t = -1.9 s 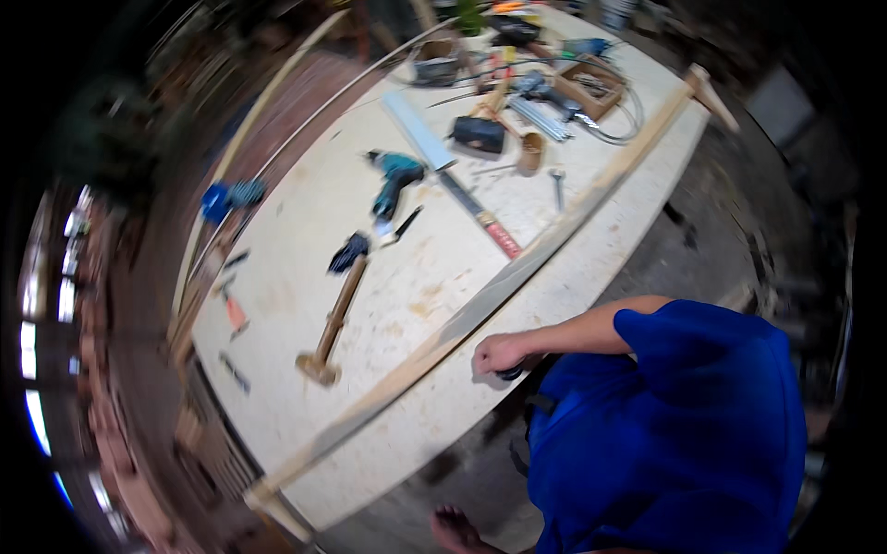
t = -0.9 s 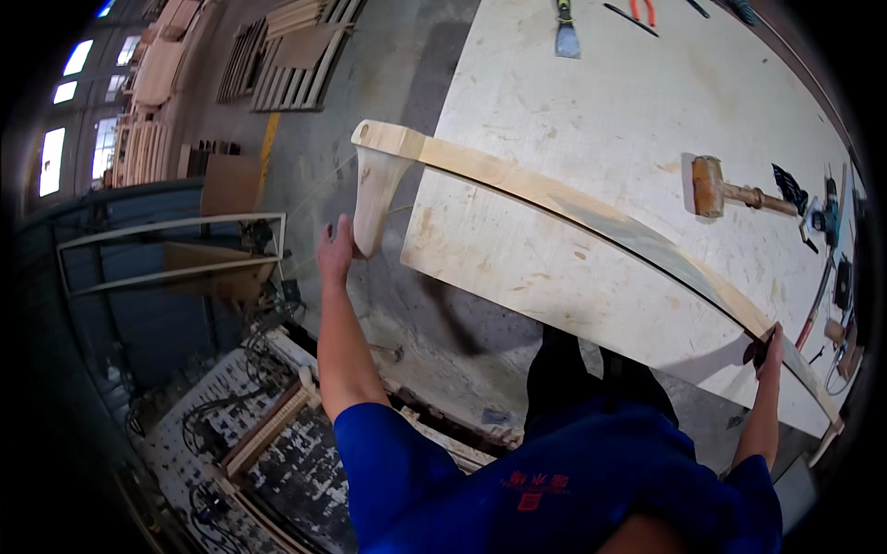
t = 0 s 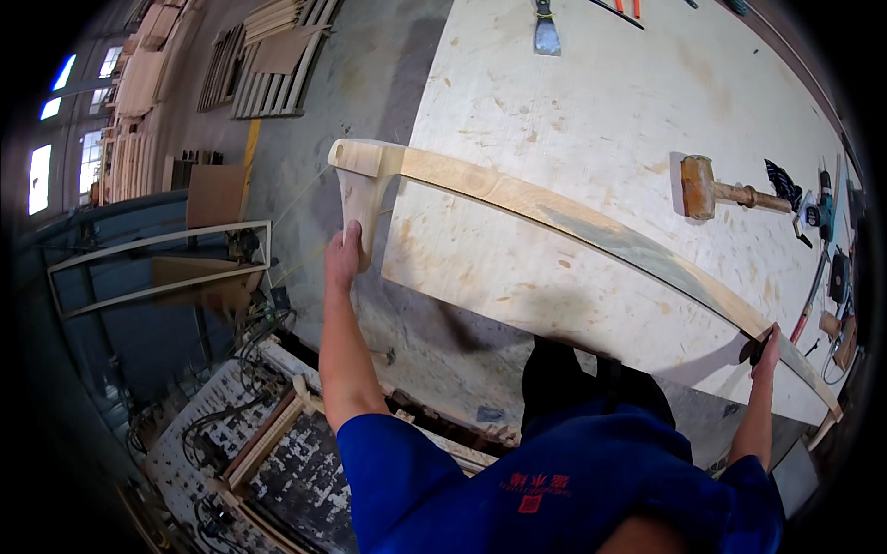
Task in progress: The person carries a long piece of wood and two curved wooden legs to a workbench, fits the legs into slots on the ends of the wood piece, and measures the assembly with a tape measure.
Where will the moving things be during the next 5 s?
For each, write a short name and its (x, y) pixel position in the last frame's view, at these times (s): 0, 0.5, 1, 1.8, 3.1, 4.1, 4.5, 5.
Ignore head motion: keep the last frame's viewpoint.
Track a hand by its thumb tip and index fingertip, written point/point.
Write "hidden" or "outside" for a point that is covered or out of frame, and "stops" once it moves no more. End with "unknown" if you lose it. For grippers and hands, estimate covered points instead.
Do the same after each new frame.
long wooden rail with two curved legs: (676, 271) (682, 269) (675, 266) (671, 260) (671, 260) (625, 224) (596, 255) (708, 225)
black tape measure: (755, 352) (760, 349) (763, 350) (765, 349) (767, 351) (765, 337) (724, 352) (545, 337)
left hand: (354, 224)/(356, 241) (360, 221)/(365, 233) (366, 220)/(367, 228) (366, 219)/(369, 228) (367, 221)/(371, 229) (376, 222)/(371, 225) (373, 231)/(366, 228) (545, 327)/(551, 325)
right hand: (775, 321)/(764, 327) (779, 320)/(768, 325) (783, 320)/(772, 324) (783, 318)/(771, 323) (784, 320)/(772, 326) (780, 302)/(764, 322) (722, 318)/(726, 332) (547, 355)/(530, 283)

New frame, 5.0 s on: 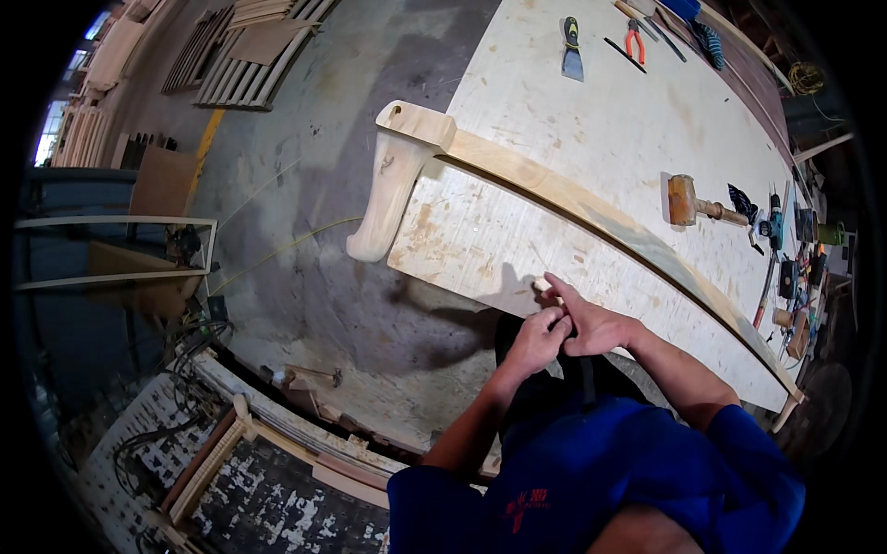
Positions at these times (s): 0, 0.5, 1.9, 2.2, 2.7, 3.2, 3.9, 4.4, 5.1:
black tape measure: (565, 327) (609, 314) (701, 398) (728, 433) (753, 432) (768, 433) (775, 430) (779, 421) (779, 417)
left hand: (565, 316)/(566, 317) (445, 255)/(450, 261) (614, 371)/(610, 368) (673, 418)/(668, 416) (718, 433)/(712, 432) (745, 439)/(740, 439) (757, 434)/(755, 434) (765, 427)/(763, 425) (774, 414)/(773, 414)
right hand: (569, 343)/(551, 274) (589, 297)/(588, 308) (696, 398)/(695, 396) (724, 431)/(723, 431) (752, 431)/(750, 432) (768, 429)/(768, 431) (776, 426)/(774, 427) (780, 420)/(777, 420) (781, 416)/(778, 416)

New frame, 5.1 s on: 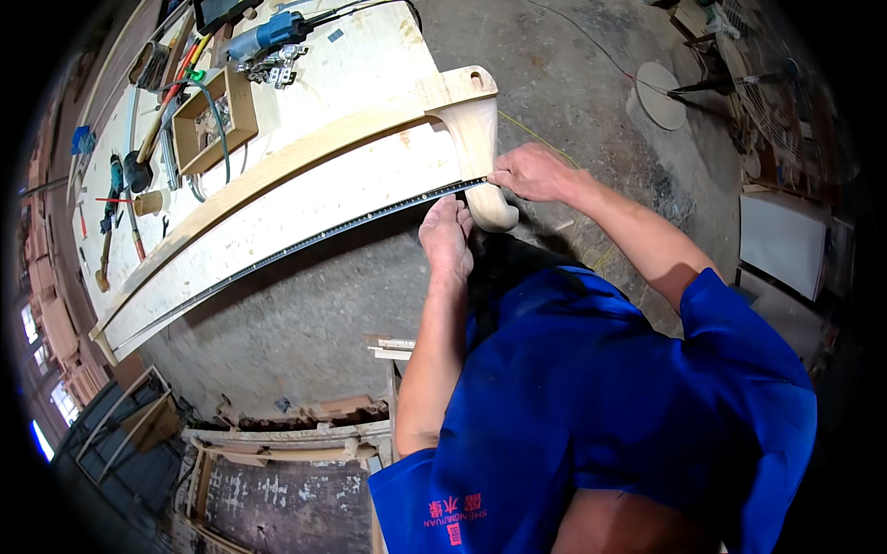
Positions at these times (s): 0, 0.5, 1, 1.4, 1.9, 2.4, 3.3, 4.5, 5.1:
black tape measure: (510, 179) (513, 180) (513, 188) (511, 188) (511, 188) (513, 187) (545, 232) (528, 230) (502, 267)
left hand: (450, 196)/(456, 197) (449, 192)/(454, 198) (447, 194)/(452, 201) (445, 198)/(451, 203) (450, 205)/(450, 206) (424, 202)/(421, 200) (427, 199)/(421, 202) (427, 203)/(426, 207) (415, 289)/(400, 284)
right hand: (494, 178)/(509, 180) (495, 178)/(513, 181) (496, 184)/(508, 186) (496, 185)/(508, 186) (495, 184)/(509, 184) (500, 183)/(513, 185) (523, 209)/(529, 216) (512, 215)/(515, 220) (474, 265)/(484, 268)

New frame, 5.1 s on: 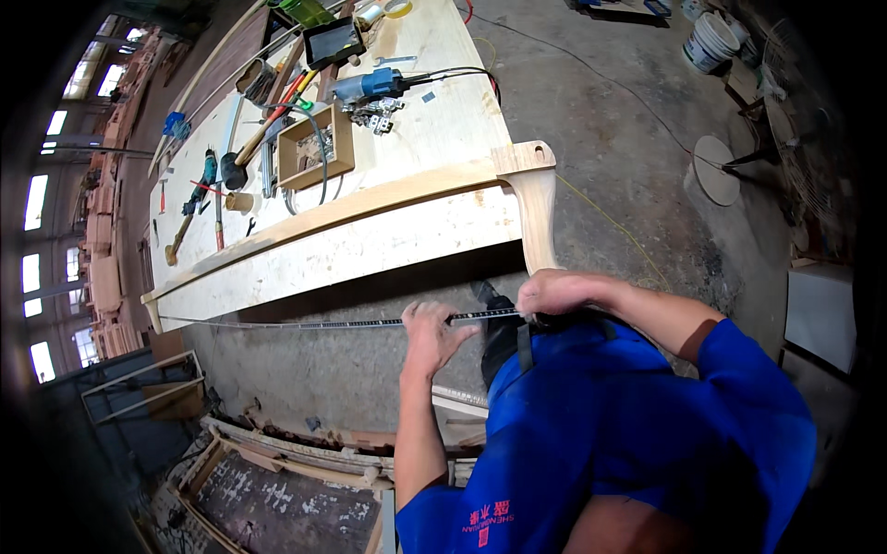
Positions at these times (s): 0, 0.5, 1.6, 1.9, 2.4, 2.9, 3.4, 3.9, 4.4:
black tape measure: (546, 316) (516, 340) (384, 370) (351, 363) (288, 343) (252, 350) (245, 305) (235, 281) (237, 280)
left hand: (469, 325)/(457, 318) (438, 341)/(432, 336) (395, 368)/(397, 369) (360, 365)/(364, 365) (299, 349)/(299, 342) (268, 369)/(264, 357) (256, 381)/(257, 374) (229, 353)/(230, 346) (220, 315)/(224, 314)
right hand: (522, 310)/(530, 315) (492, 328)/(500, 332) (390, 367)/(408, 359) (361, 358)/(377, 352) (305, 341)/(316, 337) (263, 352)/(273, 348) (252, 296)/(259, 295) (253, 279)/(255, 271) (277, 301)/(281, 299)

